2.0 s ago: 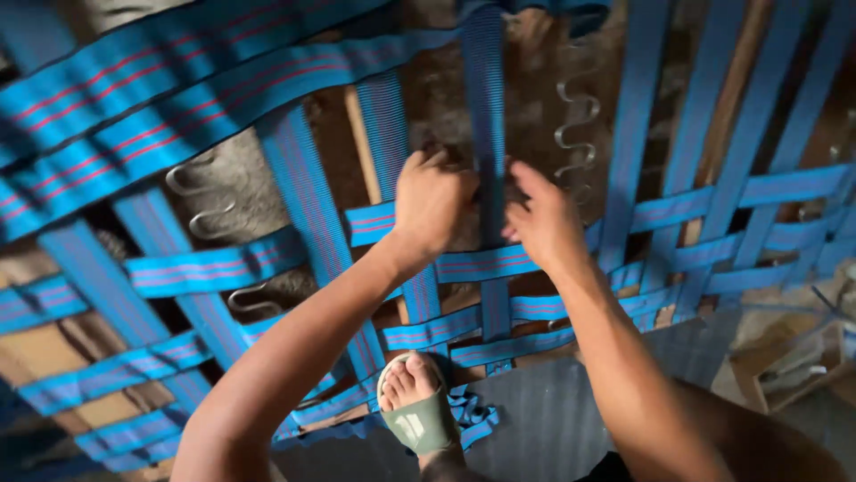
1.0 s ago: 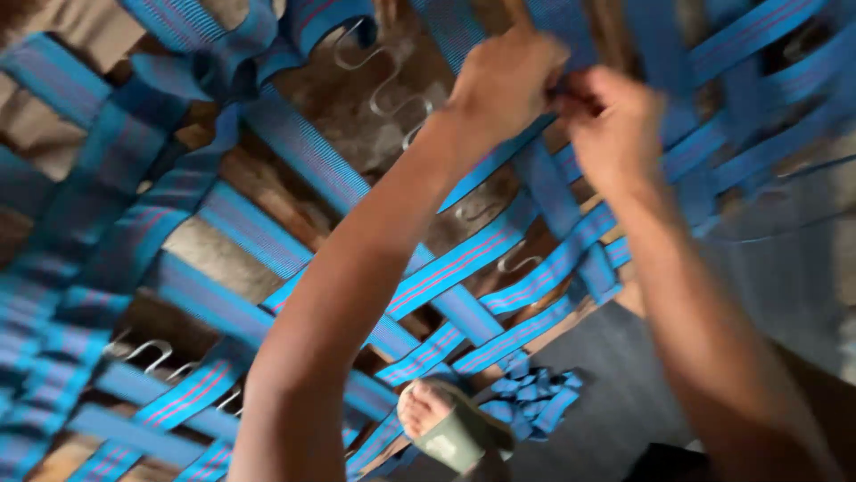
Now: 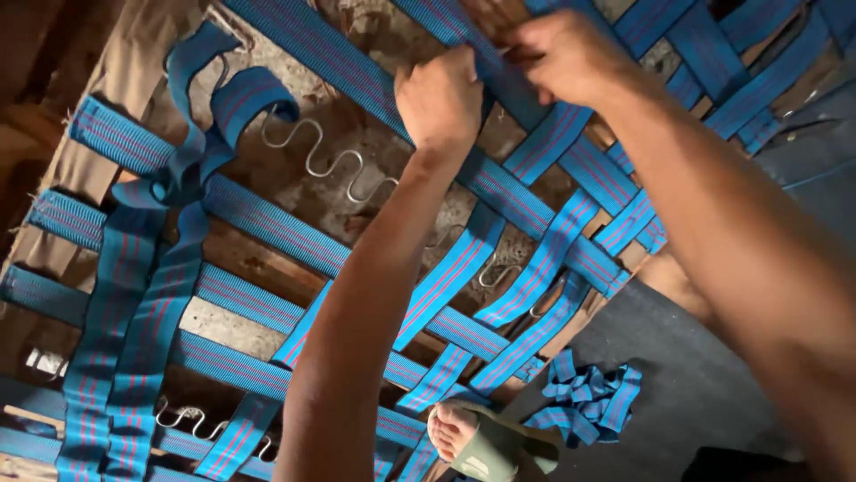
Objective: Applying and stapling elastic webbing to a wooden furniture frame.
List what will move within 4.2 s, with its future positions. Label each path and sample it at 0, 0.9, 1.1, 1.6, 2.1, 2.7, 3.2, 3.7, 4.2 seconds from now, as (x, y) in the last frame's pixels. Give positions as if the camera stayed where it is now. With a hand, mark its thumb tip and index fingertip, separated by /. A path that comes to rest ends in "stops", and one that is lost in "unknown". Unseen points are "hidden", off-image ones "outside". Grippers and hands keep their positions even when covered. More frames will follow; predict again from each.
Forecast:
blue elastic webbing strap: (308, 324) (472, 137) (472, 128) outside outside outside outside outside outside
left hand: (469, 76)/(468, 80) outside outside outside outside outside outside outside outside
right hand: (520, 65)/(498, 45) outside outside outside outside outside outside outside outside

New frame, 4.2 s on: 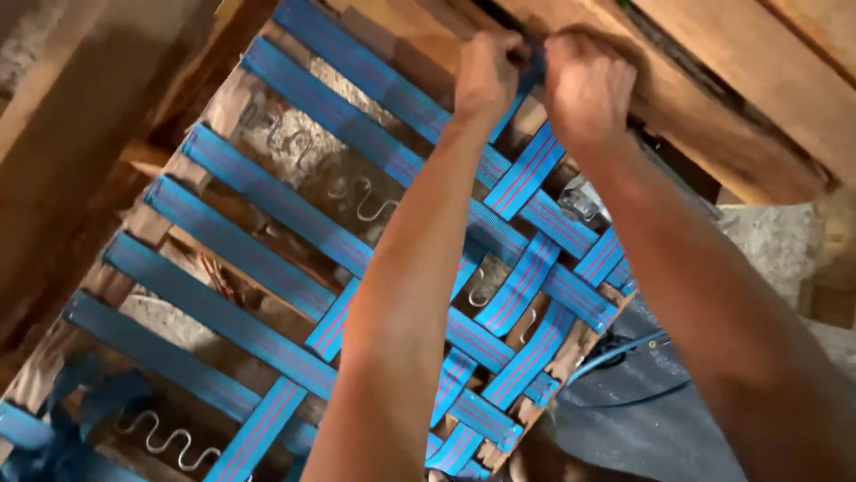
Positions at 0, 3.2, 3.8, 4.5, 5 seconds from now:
pneumatic staple gun: (588, 198) (588, 198) (633, 171) (544, 76) (527, 74)
blue elastic webbing strap: (508, 114) (430, 201) (491, 114) (517, 98) (417, 237)
left hand: (502, 69)/(514, 59) (511, 63)/(507, 54) (518, 57)/(504, 51) (515, 41)/(517, 30) (515, 42)/(517, 33)
right hand: (549, 56)/(549, 57) (491, 223)/(503, 195) (622, 224)/(649, 155) (520, 112)/(528, 104) (509, 111)/(511, 118)

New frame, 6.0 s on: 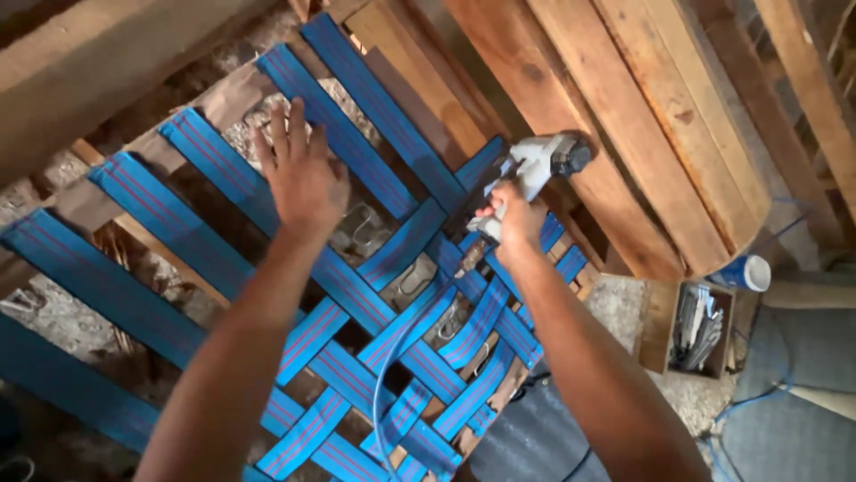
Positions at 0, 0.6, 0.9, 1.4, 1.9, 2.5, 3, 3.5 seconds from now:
pneumatic staple gun: (524, 181) (517, 174) (515, 179) (519, 176) (512, 171) (521, 170) (583, 244) (547, 262)
left hand: (335, 163)/(321, 126) (340, 163)/(325, 125) (340, 165)/(329, 125) (337, 161)/(327, 126) (341, 166)/(328, 131) (342, 165)/(330, 133) (343, 164)/(330, 129) (350, 183)/(324, 143)
right hand: (498, 191)/(500, 196) (494, 185)/(496, 185) (491, 186)/(492, 187) (497, 184)/(497, 185) (495, 179)/(497, 183) (499, 184)/(497, 186) (575, 270)/(586, 230) (542, 295)/(552, 256)

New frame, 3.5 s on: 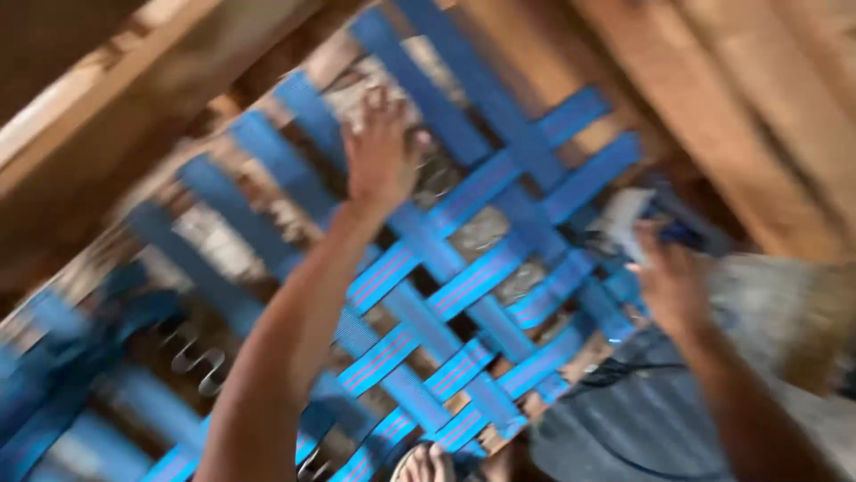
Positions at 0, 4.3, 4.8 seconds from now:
blue elastic webbing strap: (60, 395) outside outside
left hand: (423, 138)/(399, 100) (57, 466)/(69, 439) outside
right hand: (633, 267)/(647, 221) (163, 288)/(141, 280) unknown

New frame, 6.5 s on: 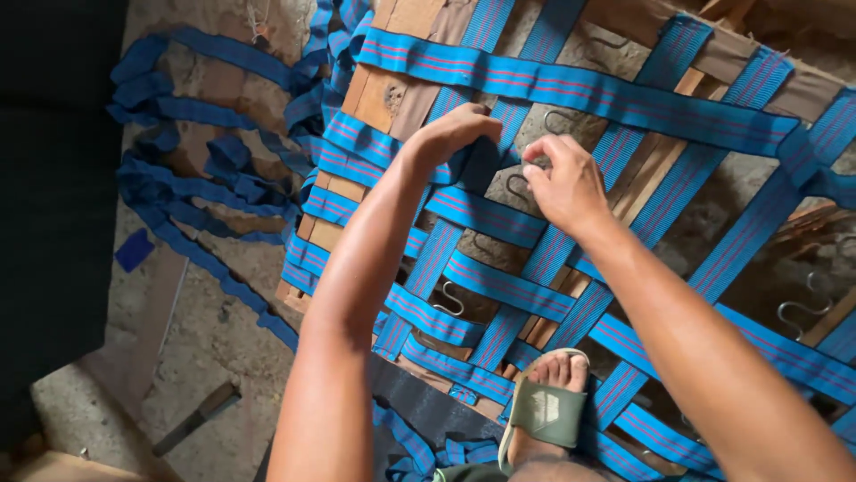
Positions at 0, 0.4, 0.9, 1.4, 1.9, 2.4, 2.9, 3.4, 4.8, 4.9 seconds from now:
blue elastic webbing strap: (461, 163) (481, 162) (517, 163) (524, 177) (531, 183) (707, 253) (826, 305) (704, 256) (801, 318) (783, 305)
left hand: (492, 138)/(488, 139) (498, 131)/(499, 137) (602, 195)/(621, 167) (631, 208)/(641, 190) (635, 202)/(623, 207) (706, 227)/(718, 204) (836, 304)/(850, 284) (838, 302)/(837, 306) outside outside
right hand: (524, 170)/(526, 157) (506, 161)/(503, 151) (609, 203)/(619, 189) (667, 232)/(668, 219) (638, 229)/(637, 222) (740, 255)/(748, 250) (853, 315)/outside (849, 368)/(851, 347) outside outside

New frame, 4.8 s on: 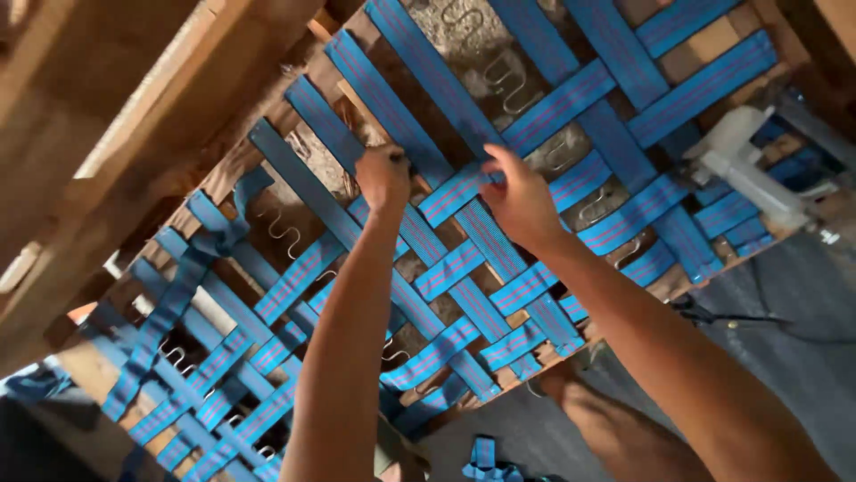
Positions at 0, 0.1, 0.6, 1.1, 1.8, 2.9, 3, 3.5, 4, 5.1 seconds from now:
blue elastic webbing strap: (305, 274) (302, 276) (402, 208) (449, 112) (507, 98) (507, 115) (520, 106) (608, 16) outside outside
left hand: (404, 159)/(398, 149) (404, 158)/(400, 148) (398, 156)/(392, 149) (388, 134)/(381, 125) (526, 47)/(532, 29) (545, 76)/(529, 63) (548, 73)/(534, 60) (510, 79)/(506, 54) (438, 370)/(421, 341) outside
right hand: (482, 187)/(488, 149) (507, 190)/(509, 156) (437, 155)/(438, 156) (481, 89)/(476, 91) (587, 50)/(580, 38) (579, 79)/(565, 72) (579, 77)/(564, 71) outside outside outside

